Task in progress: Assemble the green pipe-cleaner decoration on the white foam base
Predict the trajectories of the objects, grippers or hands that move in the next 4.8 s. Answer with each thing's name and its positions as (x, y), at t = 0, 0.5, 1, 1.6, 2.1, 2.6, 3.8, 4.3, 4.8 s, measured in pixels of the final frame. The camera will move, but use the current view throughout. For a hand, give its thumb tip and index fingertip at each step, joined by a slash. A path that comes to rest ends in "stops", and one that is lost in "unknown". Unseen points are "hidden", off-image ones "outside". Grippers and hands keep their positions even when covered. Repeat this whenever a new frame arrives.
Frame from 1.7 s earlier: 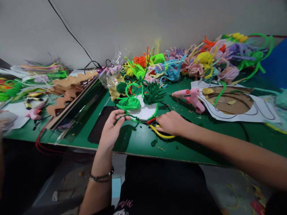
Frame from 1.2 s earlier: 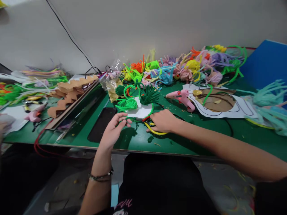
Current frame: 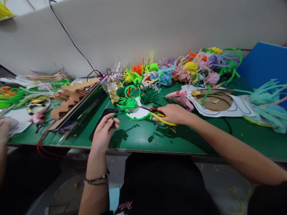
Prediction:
red and yellow handled scissors: (156, 113) (169, 119) (171, 116) stops
long dark green pipe cleaner: (122, 113) (129, 115) (146, 126) (156, 125) (157, 128) (164, 131) (167, 127) (163, 118) (165, 113)
left hand: (115, 120)/(114, 116) (124, 122)/(125, 118) (143, 132)/(144, 128) (146, 126)/(150, 127) (145, 126)/(151, 127) (156, 130)/(161, 129) (155, 127)/(159, 129) (152, 119)/(156, 119) (151, 118)/(155, 120)
right hand: (152, 119)/(160, 116) (171, 118)/(176, 117) (154, 130)/(156, 130) (168, 125)/(174, 130) (198, 94)/(202, 108) (171, 130)/(173, 138) (180, 126)/(175, 131) (175, 115)/(172, 119) (176, 107)/(178, 113)

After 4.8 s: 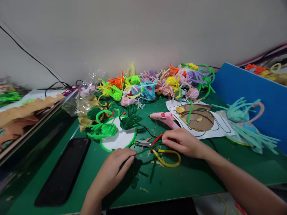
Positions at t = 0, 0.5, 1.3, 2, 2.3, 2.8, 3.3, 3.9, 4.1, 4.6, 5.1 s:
long dark green pipe cleaner: (149, 148) (161, 132) (157, 134) (160, 147) (161, 148) (160, 138) (146, 122) (148, 122) (148, 122) (155, 145) (156, 144)
short dark green pipe cleaner piece: (152, 173) (152, 173) (152, 173) (152, 173) (152, 173) (152, 173) (152, 173) (152, 173) (155, 167) (165, 138) hidden
left hand: (132, 158)/(137, 157) (144, 141)/(149, 139) (140, 133)/(142, 133) (159, 148)/(156, 152) (159, 151)/(154, 153) (150, 140)/(147, 143) (137, 130)/(140, 130) (138, 134)/(145, 123) (142, 137)/(148, 126) (155, 147)/(154, 146) (155, 146)/(155, 144)
right hand: (162, 141)/(165, 147) (177, 125)/(174, 130) (174, 134)/(176, 142) (162, 148)/(166, 156) (162, 147)/(169, 155) (170, 133)/(173, 140) (163, 141)/(165, 147) (153, 160)/(152, 165) (156, 157)/(153, 159) (157, 143)/(159, 140) (159, 143)/(157, 145)

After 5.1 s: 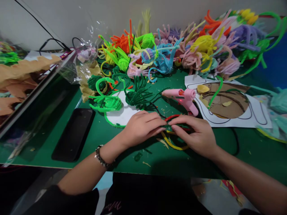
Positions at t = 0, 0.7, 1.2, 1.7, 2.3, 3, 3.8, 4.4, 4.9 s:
long dark green pipe cleaner: (167, 126) (166, 133) (167, 135) (169, 128) (169, 135) (170, 129) (169, 139) (171, 130) (171, 140)
left hand: (166, 129)/(166, 125) (165, 133)/(159, 134) (166, 133)/(160, 143) (164, 129)/(158, 128) (168, 135)/(160, 144) (167, 132)/(168, 129) (173, 133)/(158, 146) (170, 133)/(167, 129) (170, 141)/(166, 149)
right hand: (172, 125)/(169, 128) (166, 135)/(171, 141) (170, 136)/(169, 140) (170, 132)/(176, 137) (169, 137)/(180, 143) (172, 133)/(178, 139) (172, 141)/(176, 149) (171, 132)/(177, 141) (171, 143)/(180, 148)

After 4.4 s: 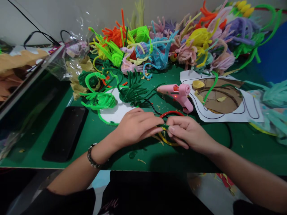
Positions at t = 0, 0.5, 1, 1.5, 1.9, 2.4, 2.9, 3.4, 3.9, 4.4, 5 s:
long dark green pipe cleaner: (165, 127) (165, 137) (166, 128) (163, 127) (165, 131) (165, 134) (164, 129) (163, 131) (164, 128) (162, 130) (165, 128)
left hand: (163, 130)/(161, 125) (164, 137)/(159, 145) (166, 130)/(164, 136) (160, 127)/(165, 126) (165, 126)/(159, 136) (165, 126)/(158, 143) (162, 131)/(154, 134) (163, 124)/(153, 135) (161, 129)/(155, 127) (161, 123)/(151, 134) (159, 125)/(157, 125)
right hand: (165, 129)/(171, 137) (165, 139)/(173, 144) (167, 132)/(175, 139) (165, 132)/(170, 138) (166, 132)/(173, 139) (167, 135)/(172, 144) (164, 133)/(173, 139) (166, 131)/(169, 138) (166, 130)/(172, 135) (166, 131)/(169, 138) (164, 129)/(172, 136)

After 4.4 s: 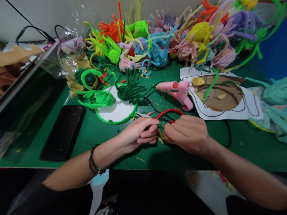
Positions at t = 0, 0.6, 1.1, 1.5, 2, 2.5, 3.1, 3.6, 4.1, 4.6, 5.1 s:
long dark green pipe cleaner: (161, 128) (164, 126) (165, 130) (165, 128) (162, 130) (164, 128) (163, 125) (166, 133) (163, 124) (162, 129) (161, 131)
left hand: (160, 122)/(149, 133) (158, 123)/(156, 124) (163, 122)/(157, 136) (163, 131)/(158, 127) (161, 122)/(153, 140) (160, 131)/(159, 127) (159, 126)/(156, 128) (164, 130)/(156, 142) (157, 125)/(156, 123) (160, 124)/(154, 140) (160, 123)/(157, 140)
right hand: (165, 129)/(168, 136) (162, 128)/(171, 135) (168, 131)/(171, 138) (163, 130)/(171, 136) (164, 132)/(169, 140) (163, 129)/(170, 136) (163, 130)/(169, 136) (169, 136)/(172, 144) (164, 126)/(169, 134) (164, 129)/(166, 137) (164, 131)/(169, 141)

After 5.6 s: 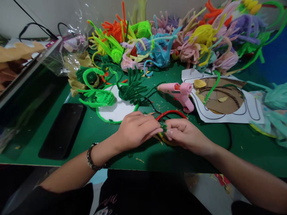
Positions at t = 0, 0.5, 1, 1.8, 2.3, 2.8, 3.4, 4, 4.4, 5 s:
long dark green pipe cleaner: (164, 127) (164, 127) (164, 126) (164, 125) (163, 127) (161, 129) (156, 126) (161, 124) (161, 123) (160, 125)
left hand: (161, 130)/(155, 131) (162, 121)/(156, 134) (158, 126)/(159, 124) (163, 121)/(163, 136) (163, 122)/(155, 138) (161, 133)/(158, 133) (158, 117)/(153, 124) (159, 123)/(152, 130) (161, 128)/(156, 133) (161, 127)/(160, 138)
right hand: (164, 134)/(171, 140) (167, 130)/(171, 138) (165, 131)/(171, 137) (165, 128)/(169, 137) (165, 131)/(169, 137) (160, 132)/(168, 137) (162, 134)/(167, 139) (163, 131)/(167, 138) (162, 131)/(163, 140) (162, 130)/(163, 136)

